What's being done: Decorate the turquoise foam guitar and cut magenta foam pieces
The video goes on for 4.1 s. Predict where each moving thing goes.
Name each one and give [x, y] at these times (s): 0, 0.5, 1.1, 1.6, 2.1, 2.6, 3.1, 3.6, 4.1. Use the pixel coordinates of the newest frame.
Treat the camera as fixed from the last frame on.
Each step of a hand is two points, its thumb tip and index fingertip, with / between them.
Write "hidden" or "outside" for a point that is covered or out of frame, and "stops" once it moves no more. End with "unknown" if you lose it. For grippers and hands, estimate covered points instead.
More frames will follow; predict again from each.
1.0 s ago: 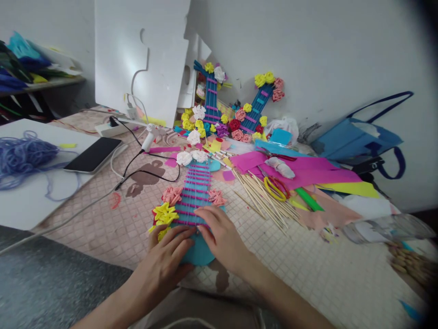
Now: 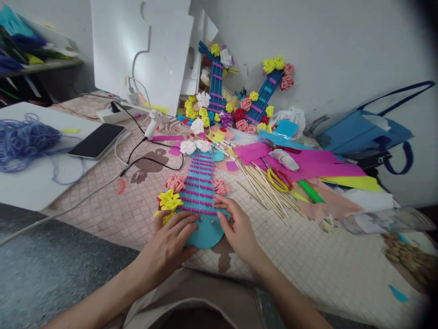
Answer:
left hand: [197, 244]/[199, 233] [198, 244]/[199, 231] [197, 243]/[199, 231] [198, 244]/[200, 233] [198, 244]/[200, 233] [191, 245]/[189, 234] [188, 241]/[189, 231] [189, 244]/[190, 230] [192, 249]/[196, 233]
right hand: [220, 214]/[216, 197] [215, 210]/[213, 192] [210, 219]/[202, 203] [211, 221]/[201, 207] [212, 220]/[203, 207] [213, 223]/[204, 208] [211, 222]/[203, 213] [213, 223]/[207, 209] [213, 222]/[206, 210]

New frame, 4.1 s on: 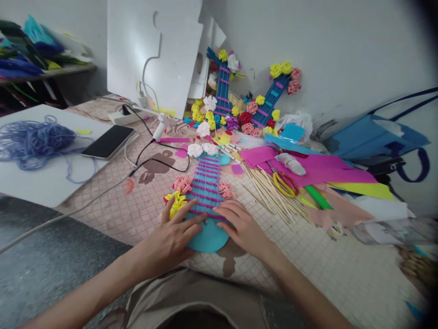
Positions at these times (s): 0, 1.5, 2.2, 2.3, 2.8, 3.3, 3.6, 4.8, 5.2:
strand of lavender yarn: [207, 199] [210, 167] [206, 160] [206, 160] [205, 157] [206, 159] [205, 159] [208, 195] [208, 197]
left hand: [197, 251]/[202, 235] [189, 182]/[201, 182] [191, 169]/[204, 166] [191, 168]/[203, 165] [196, 166]/[202, 164] [201, 168]/[202, 164] [201, 170]/[204, 164] [207, 198]/[207, 201] [207, 199]/[204, 204]
right hand: [219, 225]/[212, 212] [214, 163]/[212, 166] [208, 162]/[209, 163] [210, 160]/[210, 162] [206, 158]/[208, 157] [210, 161]/[205, 161] [210, 162]/[204, 161] [214, 215]/[212, 217] [213, 216]/[211, 220]

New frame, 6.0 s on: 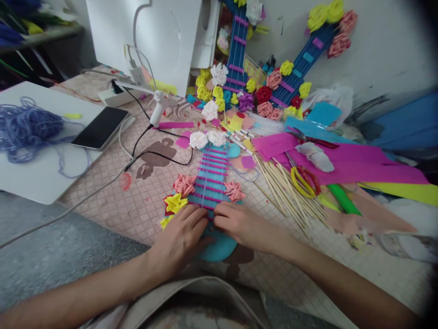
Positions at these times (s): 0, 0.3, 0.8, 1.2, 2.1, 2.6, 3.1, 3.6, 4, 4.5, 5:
strand of lavender yarn: [207, 201] [208, 203] [208, 203] [208, 203] [212, 204] [211, 203] [211, 202] [212, 200] [244, 172] [228, 159] [232, 162]
left hand: [214, 237]/[209, 229] [214, 228]/[210, 228] [214, 230]/[211, 230] [213, 229]/[213, 230] [212, 240]/[215, 222] [207, 251]/[206, 245] [209, 248]/[208, 239] [205, 246]/[207, 242] [206, 249]/[209, 240] [194, 238]/[200, 229] [177, 206]/[187, 199]
right hand: [217, 227]/[218, 230] [219, 228]/[219, 233] [217, 233]/[217, 237] [216, 235]/[217, 236] [217, 234]/[215, 234] [217, 232]/[213, 232] [217, 230]/[211, 230] [224, 230]/[216, 224] [253, 185]/[246, 183] [222, 171]/[209, 170] [232, 167]/[218, 164]

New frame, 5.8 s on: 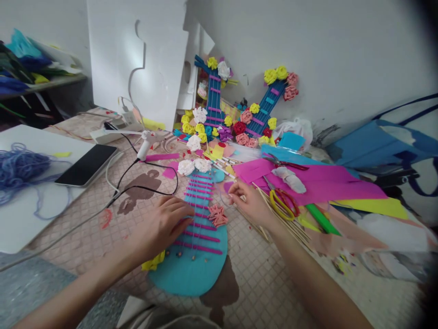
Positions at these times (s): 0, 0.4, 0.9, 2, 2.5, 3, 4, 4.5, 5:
strand of lavender yarn: [230, 194] [216, 205] [212, 200] [215, 195] [230, 195] [213, 183] [213, 162] [222, 168] [236, 205]
left hand: [191, 219]/[196, 218] [196, 213]/[200, 209] [211, 192]/[221, 191] [209, 206]/[211, 207] [195, 191]/[199, 186] [202, 186]/[206, 185] [203, 187]/[205, 188] [203, 187]/[206, 188] [193, 199]/[199, 198]
right hand: [231, 196]/[229, 195] [225, 211]/[219, 203] [209, 229]/[207, 232] [222, 210]/[215, 193] [248, 193]/[239, 189] [213, 183]/[216, 185] [215, 163]/[214, 166] [229, 169]/[229, 172] [264, 196]/[262, 198]

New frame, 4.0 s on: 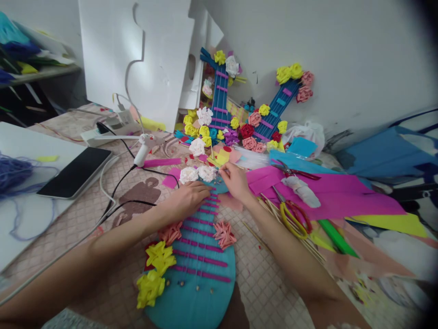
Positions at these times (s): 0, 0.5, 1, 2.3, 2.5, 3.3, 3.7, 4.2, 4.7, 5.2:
white hot glue gun: [143, 151] [143, 151] [143, 151] [143, 151] [143, 151] [143, 151] [143, 151] [145, 143] [144, 200] outside
strand of lavender yarn: [219, 171] [232, 182] [252, 235] [247, 272] [248, 270] [246, 273] [248, 272] [248, 271] [248, 279] [252, 286]
left hand: [209, 200]/[211, 200] [208, 201]/[212, 201] [199, 219]/[206, 217] outside/[189, 325] outside/[190, 325] [181, 319]/[200, 298] [165, 248]/[178, 231] [154, 153]/[145, 150] unknown
right hand: [221, 171]/[220, 174] [240, 183]/[239, 186] [289, 228]/[286, 230] [213, 297]/[209, 300] [211, 310]/[207, 315] [204, 318]/[201, 322] [199, 318]/[194, 321] [200, 321]/[198, 323] [209, 316]/[203, 318] [209, 322]/[206, 323]

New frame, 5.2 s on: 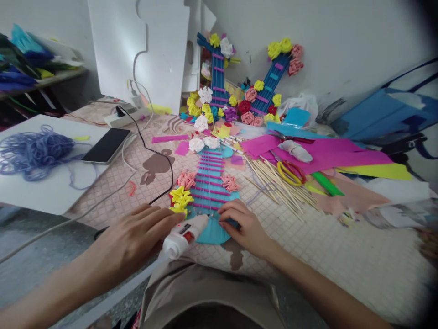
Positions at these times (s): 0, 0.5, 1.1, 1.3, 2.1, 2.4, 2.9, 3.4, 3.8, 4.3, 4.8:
white hot glue gun: [185, 236] [194, 242] stops
left hand: [173, 240]/[188, 224] [180, 247]/[192, 232] [180, 243]/[190, 232] [181, 245]/[192, 232] [180, 244]/[190, 233] [179, 243]/[189, 232] [178, 245]/[186, 234] [177, 245]/[186, 233] [179, 244]/[187, 231] [181, 246]/[187, 231] [180, 249]/[187, 233]
right hand: [222, 222]/[220, 225] [221, 223]/[221, 225] [220, 223]/[220, 225] [220, 223]/[220, 226] [220, 224]/[219, 226] [220, 225]/[219, 227] [222, 228]/[215, 230] [217, 220]/[212, 222] [218, 219]/[213, 222] [217, 230]/[214, 233] [215, 235]/[214, 238]

